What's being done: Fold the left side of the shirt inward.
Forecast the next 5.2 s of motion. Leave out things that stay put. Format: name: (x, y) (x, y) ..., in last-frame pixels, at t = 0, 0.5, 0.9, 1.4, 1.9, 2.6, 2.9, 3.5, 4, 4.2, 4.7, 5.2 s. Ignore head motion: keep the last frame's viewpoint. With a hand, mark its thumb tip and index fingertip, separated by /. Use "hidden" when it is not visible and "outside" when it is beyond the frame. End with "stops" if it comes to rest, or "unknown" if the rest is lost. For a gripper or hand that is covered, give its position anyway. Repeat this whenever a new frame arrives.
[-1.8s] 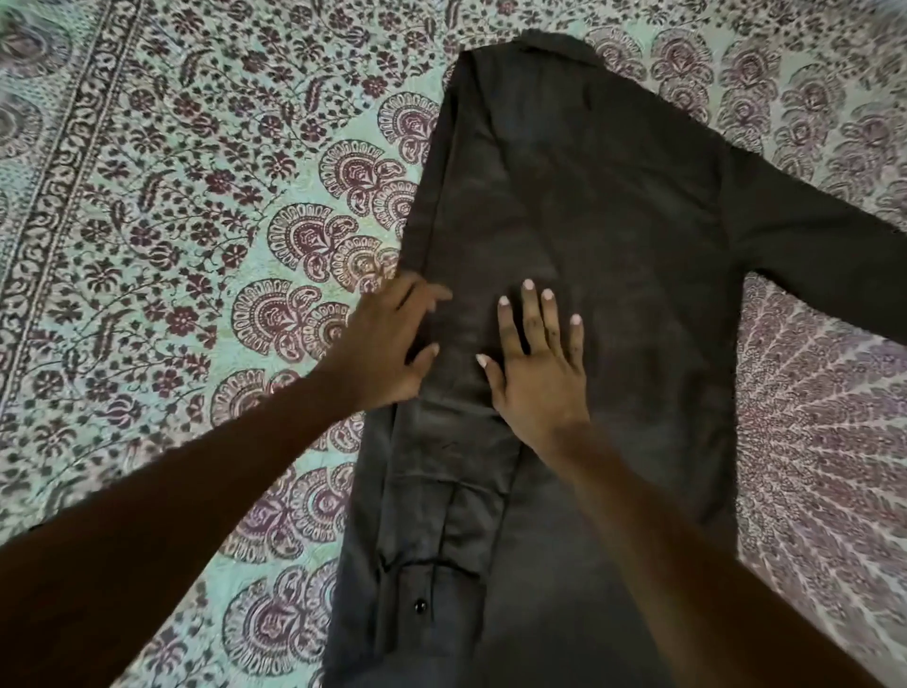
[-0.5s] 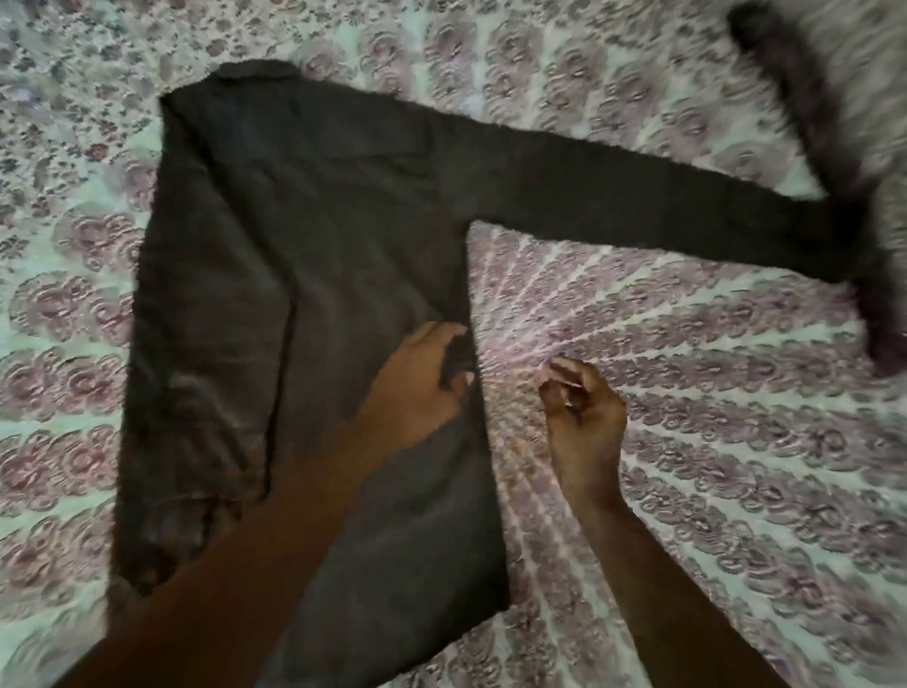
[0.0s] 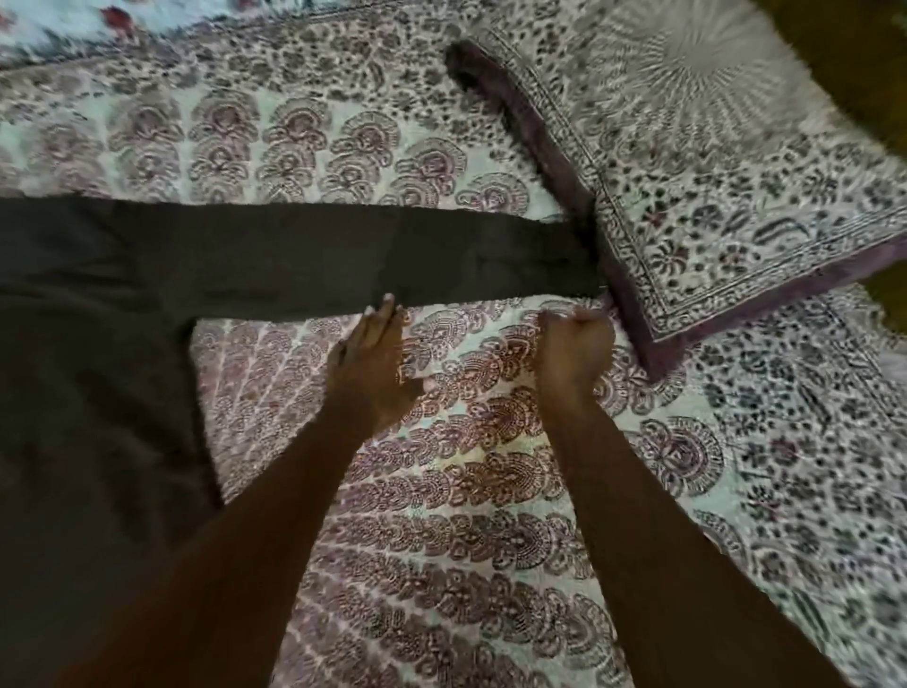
dark brown long-sleeved shirt: (57, 440) (8, 447) (6, 486) (44, 501) (75, 458) outside outside outside outside outside outside outside
left hand: (434, 374)/(396, 299) (431, 379)/(400, 304) (215, 302)/(227, 304) outside outside outside outside (14, 533)/(27, 463) (96, 656)/(113, 607) (107, 686)/(93, 594) outside outside
right hand: (552, 314)/(561, 316) (535, 272)/(543, 270) (247, 372)/(243, 353) (145, 355)/(147, 309) outside outside (62, 440)/(69, 389) (141, 609)/(181, 547) outside outside outside outside

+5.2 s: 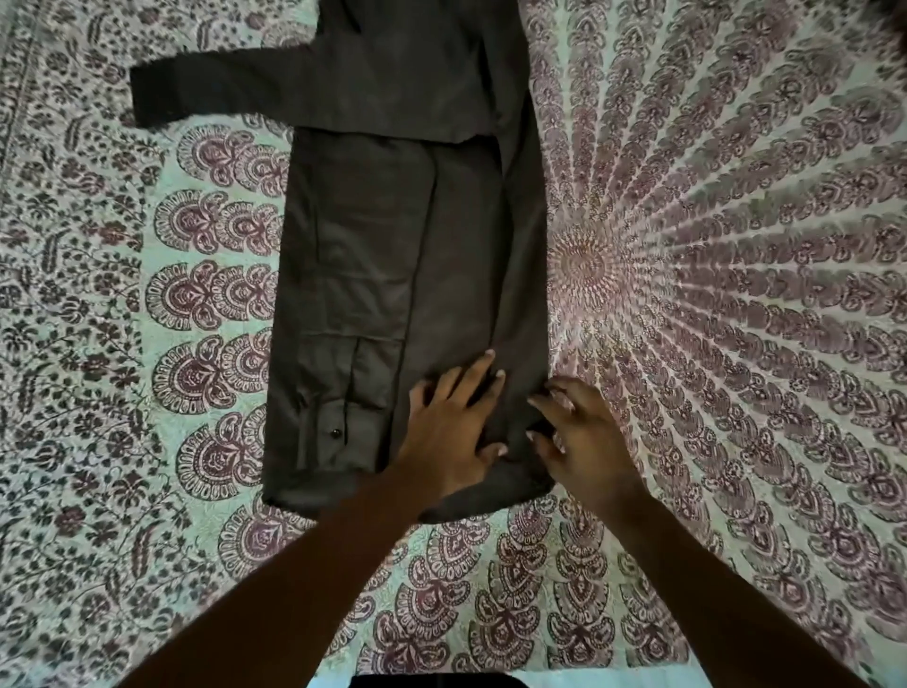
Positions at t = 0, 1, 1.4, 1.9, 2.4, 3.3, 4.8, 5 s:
dark brown long-sleeved shirt: (414, 241) (425, 234) (427, 211) (425, 218) (425, 218) (410, 224) (412, 214) (412, 214)
left hand: (503, 448)/(499, 372) (506, 208)/(504, 194) (494, 138)/(472, 114) (500, 281)/(495, 246) (514, 277)/(501, 247) (509, 219)/(498, 173) stops
right hand: (535, 436)/(534, 401) (520, 296)/(511, 245) (524, 292)/(513, 242) (535, 260)/(517, 229) (520, 180)/(503, 148) (470, 70)/(454, 30) (496, 108)/(497, 62) (495, 55)/(511, 15)

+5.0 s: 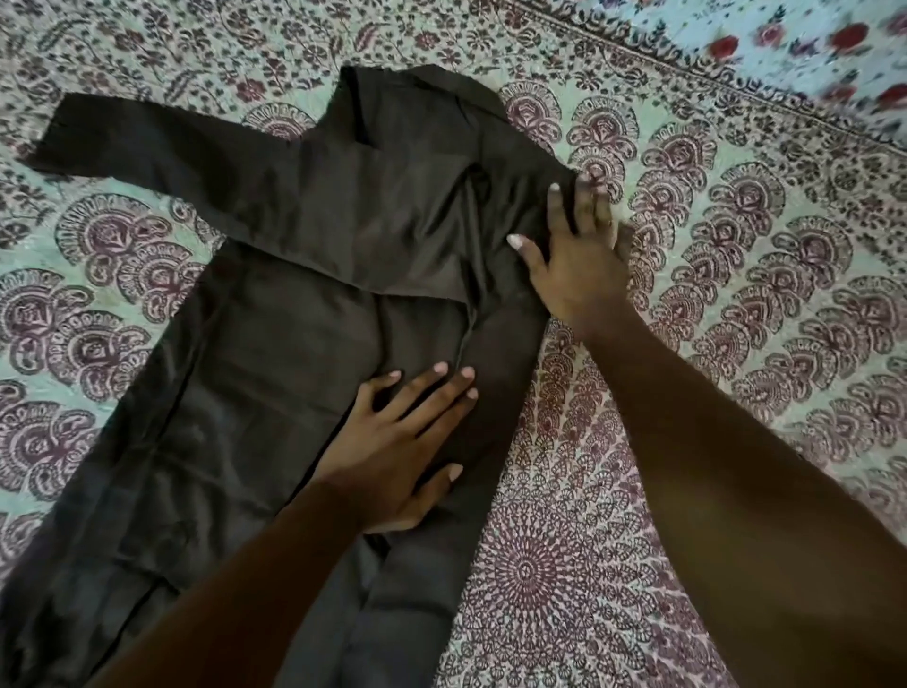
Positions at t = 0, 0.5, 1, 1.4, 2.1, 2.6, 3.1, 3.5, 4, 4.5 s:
dark brown long-sleeved shirt: (347, 376) (347, 376) (347, 376) (347, 376) (347, 376) (347, 376) (347, 376) (384, 378) (345, 368) (356, 411)
left hand: (451, 462)/(464, 388) (445, 481)/(460, 428) outside/(306, 673) outside outside (228, 533)/(259, 466) (156, 250)/(120, 200) (111, 159)/(108, 143) (202, 191)/(129, 91) outside/(319, 685)
right hand: (518, 234)/(558, 190) (490, 447)/(503, 384) outside/(378, 663) outside/(388, 673) outside (366, 522)/(388, 476) (313, 335)/(339, 287) (264, 305)/(317, 267) (293, 238)/(291, 258) (407, 536)/(424, 498)

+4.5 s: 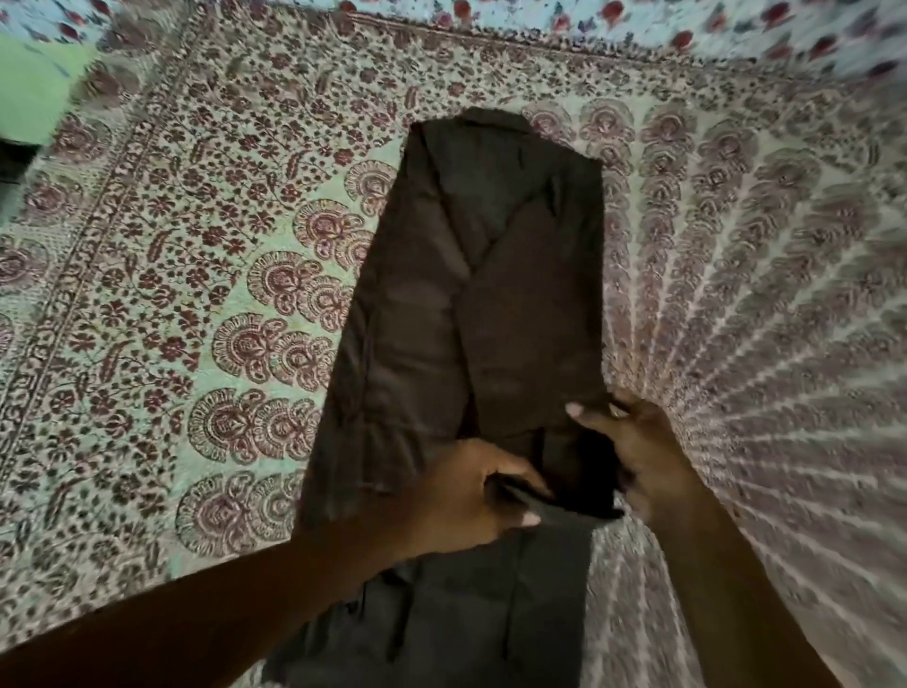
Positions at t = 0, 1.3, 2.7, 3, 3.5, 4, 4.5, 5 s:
left hand: (536, 506)/(548, 489) (449, 553)/(439, 514) (485, 320)/(483, 313) (484, 326)/(483, 315) stops
right hand: (566, 408)/(566, 388) (523, 555)/(541, 552) (572, 170)/(599, 189) (554, 165)/(571, 177) (579, 149)/(594, 150) (575, 147)/(602, 139) (574, 167)/(591, 160) (570, 267)/(595, 242)

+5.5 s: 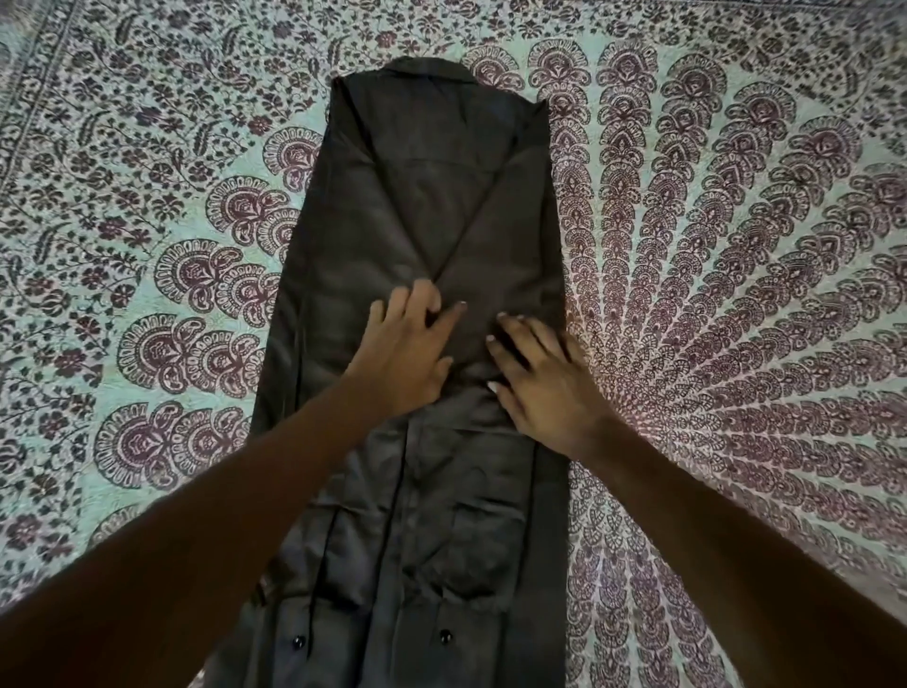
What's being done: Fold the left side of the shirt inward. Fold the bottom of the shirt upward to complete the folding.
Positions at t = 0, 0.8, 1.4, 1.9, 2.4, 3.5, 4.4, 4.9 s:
dark brown long-sleeved shirt: (418, 362) (418, 369) (402, 411) (402, 411) (402, 411) (406, 400) (426, 295) (423, 287)
left hand: (451, 360)/(451, 303) (424, 552)/(399, 499) (359, 607)/(351, 566) (350, 604)/(371, 579) (367, 593)/(366, 522) (254, 528)/(297, 528) (247, 370)/(247, 379) (346, 385)/(334, 329)
right hand: (496, 382)/(501, 337) (479, 611)/(486, 567) (463, 649)/(499, 599) (465, 656)/(500, 595) (404, 631)/(424, 548) (515, 628)/(470, 581) (553, 349)/(560, 360) (460, 390)/(494, 337)

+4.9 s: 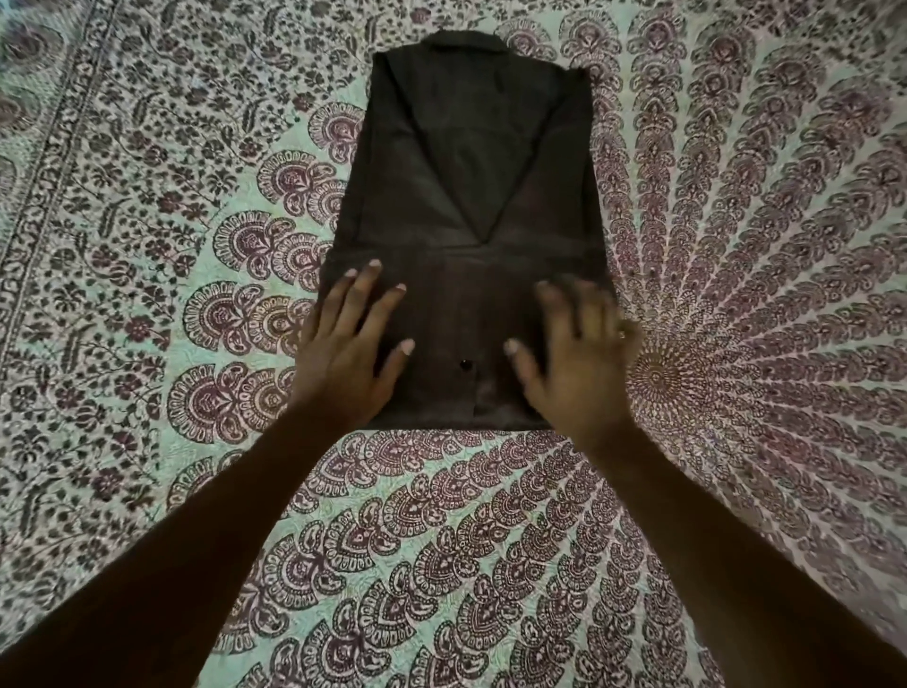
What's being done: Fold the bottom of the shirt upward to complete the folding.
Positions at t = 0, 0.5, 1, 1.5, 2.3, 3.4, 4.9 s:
dark brown long-sleeved shirt: (471, 252) (471, 252) (471, 252) (467, 201) (476, 136) (471, 130) (340, 96)
left hand: (406, 339)/(393, 287) (414, 359)/(398, 290) (343, 442)/(348, 384) (309, 271)/(312, 254) (367, 63)/(361, 21) (444, 133)/(424, 80) (272, 219)/(299, 212)
right hand: (516, 340)/(546, 290) (515, 354)/(540, 293) (548, 448)/(550, 378) (607, 300)/(594, 284) (589, 38)/(578, 22) (539, 110)/(577, 75) (348, 105)/(339, 84)

